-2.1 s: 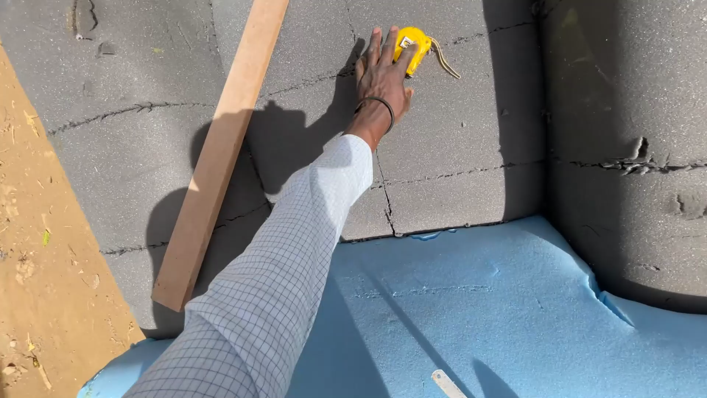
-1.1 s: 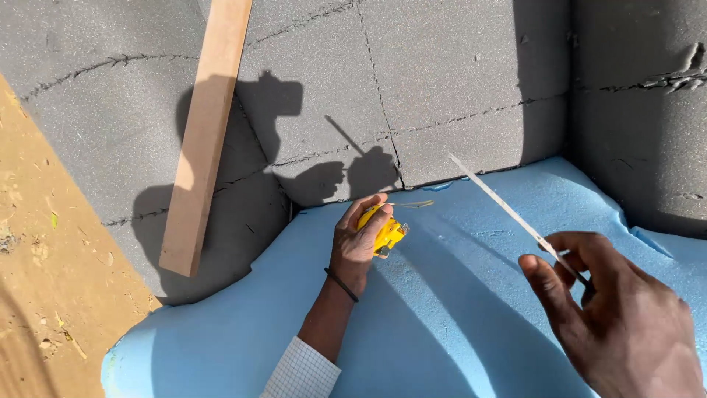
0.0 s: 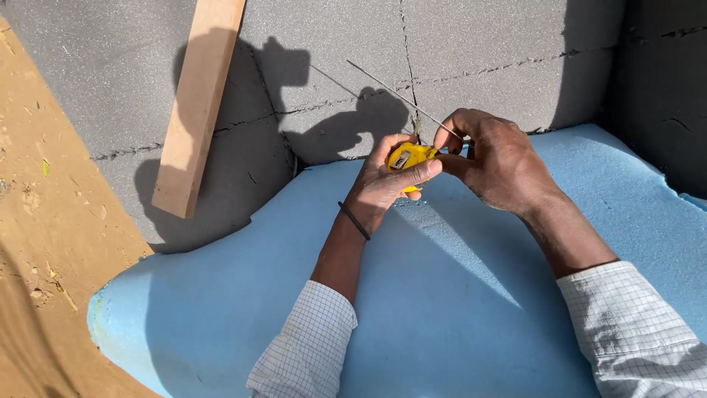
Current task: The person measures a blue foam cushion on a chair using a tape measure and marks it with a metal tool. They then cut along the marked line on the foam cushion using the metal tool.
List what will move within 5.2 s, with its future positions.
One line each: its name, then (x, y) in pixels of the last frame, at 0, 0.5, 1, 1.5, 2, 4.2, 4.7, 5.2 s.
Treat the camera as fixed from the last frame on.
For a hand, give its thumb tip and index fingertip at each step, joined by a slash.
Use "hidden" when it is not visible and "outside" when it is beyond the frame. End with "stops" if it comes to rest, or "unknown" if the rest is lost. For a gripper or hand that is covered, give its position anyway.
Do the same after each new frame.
yellow tape measure: (410, 164) (343, 195) (331, 197) (336, 197) (337, 202) (323, 213) stops
thin metal hacksaw blade: (418, 108) (516, 117) (551, 112) (556, 131) (571, 115) hidden hidden (524, 127)
left hand: (438, 161)/(418, 138) (357, 186)/(346, 193) (341, 190)/(347, 188) (350, 187)/(353, 189) (351, 190)/(353, 192) (349, 195)/(347, 193) (348, 196)/(346, 193) (341, 196)/(342, 196)
right hand: (439, 161)/(441, 149) (536, 144)/(538, 146) (569, 129)/(569, 142) (568, 144)/(558, 150) (603, 130)/(578, 135) unknown

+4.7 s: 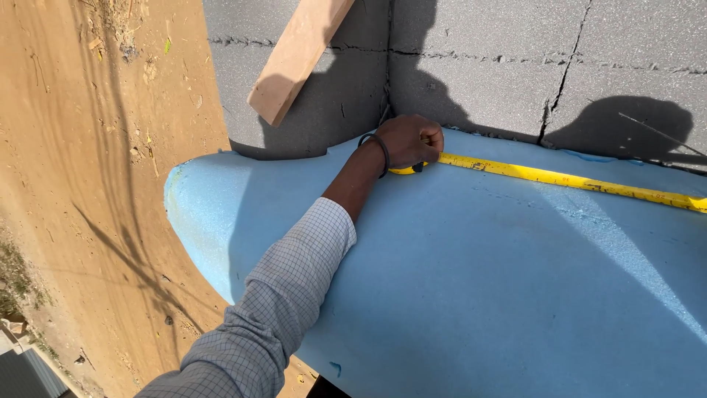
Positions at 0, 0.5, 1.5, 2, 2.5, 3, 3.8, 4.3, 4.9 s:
yellow tape measure: (409, 165) (401, 163) (411, 161) (406, 157) (404, 160) (407, 163) (415, 154) (420, 154) (295, 165)
thin metal hacksaw blade: hidden (694, 155) (650, 131) (648, 129) (634, 140) (634, 141) (653, 161) (679, 178) (678, 190)
left hand: (441, 158)/(440, 153) (434, 154)/(435, 155) (437, 154)/(437, 154) (431, 152)/(433, 150) (431, 152)/(433, 153) (432, 154)/(435, 153) (437, 151)/(441, 146) (438, 152)/(441, 152) (310, 161)/(312, 161)

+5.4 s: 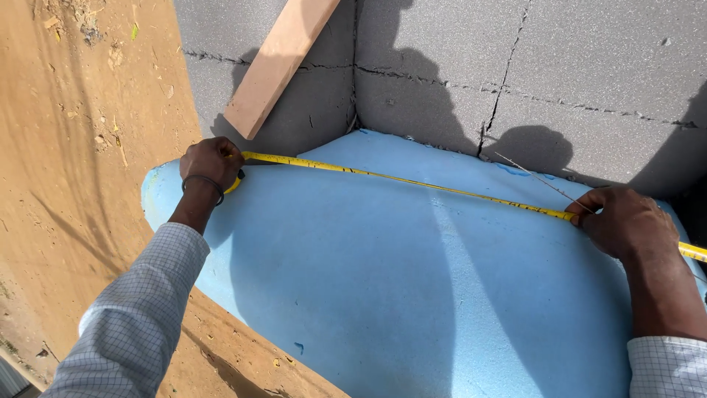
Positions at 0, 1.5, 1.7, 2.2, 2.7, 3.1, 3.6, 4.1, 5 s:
yellow tape measure: (233, 179) (233, 134) (254, 175) (274, 144) (239, 131) (247, 121) (245, 120) (236, 127) (293, 109)
thin metal hacksaw blade: (574, 201) (562, 196) (570, 198) (569, 197) (566, 195) (570, 197) (573, 198) (578, 200) (574, 178)
left hand: (237, 156)/(241, 158) (229, 112)/(233, 112) (260, 145)/(269, 147) (265, 136)/(265, 141) (283, 141)/(278, 139) (290, 132)/(283, 132) (286, 129)/(282, 133) (279, 134)/(276, 136) (327, 129)/(322, 116)
right hand: (586, 219)/(569, 216) (570, 217)/(560, 214) (584, 219)/(570, 216) (587, 217)/(574, 217) (584, 214)/(570, 215) (583, 215)/(566, 213) (582, 213)/(566, 209) (586, 218)/(571, 214) (582, 194)/(575, 200)

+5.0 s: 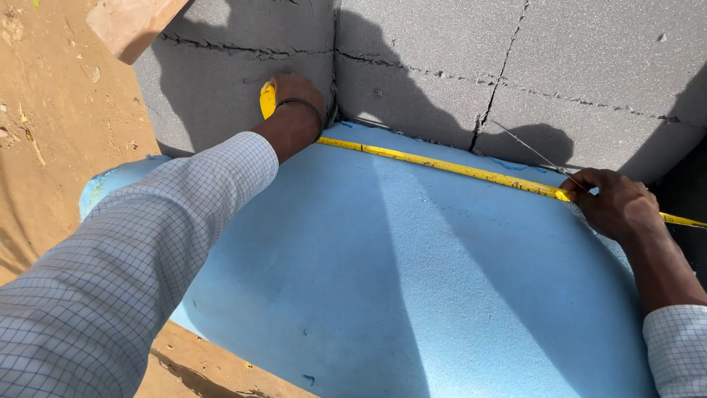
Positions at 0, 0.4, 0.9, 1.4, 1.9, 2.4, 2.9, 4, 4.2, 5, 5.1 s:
yellow tape measure: (268, 99) (273, 96) (270, 84) (274, 92) (281, 94) (282, 93) (289, 92) (278, 87) (266, 74) (286, 86) (286, 90)
thin metal hacksaw blade: (563, 171) (562, 176) (556, 180) (560, 183) (560, 179) (558, 182) (560, 181) (550, 182) (545, 176) (542, 166) (542, 169)
left hand: (307, 122)/(299, 106) (312, 119)/(304, 105) (311, 111)/(306, 95) (313, 115)/(307, 98) (317, 118)/(310, 98) (319, 117)/(313, 96) (323, 119)/(320, 97) (317, 115)/(316, 87) (308, 94)/(306, 83) (322, 107)/(318, 91) (322, 108)/(319, 94)
right hand: (572, 188)/(563, 193) (566, 186)/(558, 193) (558, 189)/(548, 191) (560, 188)/(554, 189) (560, 187)/(553, 187) (560, 189)/(553, 193) (562, 191)/(555, 190) (545, 187)/(537, 187) (542, 179)/(534, 179) (541, 171)/(536, 173) (540, 172)/(534, 176)

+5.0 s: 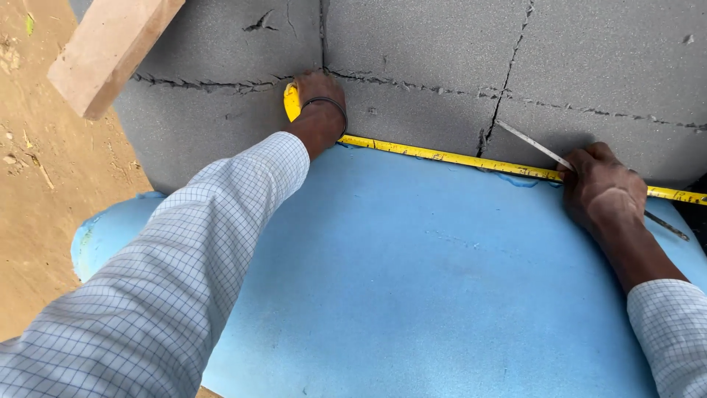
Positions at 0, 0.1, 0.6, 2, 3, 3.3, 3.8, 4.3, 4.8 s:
thin metal hacksaw blade: (569, 166) (569, 168) (571, 167) (577, 147) (558, 169) (561, 169) (586, 201) (566, 218) (564, 220)
left hand: (329, 118)/(325, 101) (330, 119)/(325, 104) (333, 120)/(328, 103) (334, 104)/(328, 107) stops
right hand: (568, 171)/(562, 173) (566, 173)/(560, 176) (564, 169)/(562, 170) (502, 159)/(495, 165) (490, 169)/(482, 170) (492, 169)/(484, 168) (497, 186)/(487, 185) (489, 192)/(479, 189) (488, 192)/(479, 189)

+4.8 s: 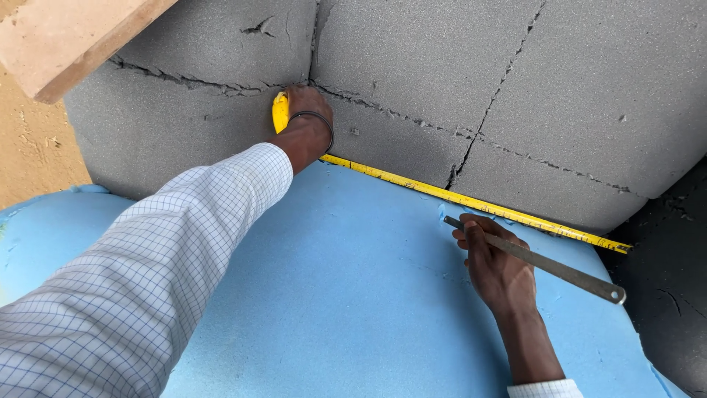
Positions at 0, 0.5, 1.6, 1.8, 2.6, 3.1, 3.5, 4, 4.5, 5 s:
yellow tape measure: (281, 112) (279, 111) (277, 106) (273, 103) (248, 91) (244, 85) (262, 101) (274, 89) (254, 53) (259, 86)
thin metal hacksaw blade: (532, 258) (535, 253) (537, 202) (538, 205) (545, 222) (546, 225) (542, 224) (537, 223) (527, 225) (528, 230)
left hand: (316, 118)/(311, 117) (317, 135)/(312, 115) (312, 130)/(310, 113) (313, 120)/(310, 106) (292, 120)/(287, 105) (288, 123)/(283, 108) (293, 139)/(294, 111) (304, 127)/(302, 100) (286, 100)/(285, 78) (284, 128)/(286, 108)
right hand: (470, 225)/(458, 220) (471, 219)/(457, 222) (537, 215)/(539, 206) (539, 208)/(536, 211) (552, 234)/(538, 242) (550, 241)/(537, 244) (547, 243)/(536, 248) (547, 234)/(535, 248) (537, 243)/(529, 253) (538, 255)/(530, 261)

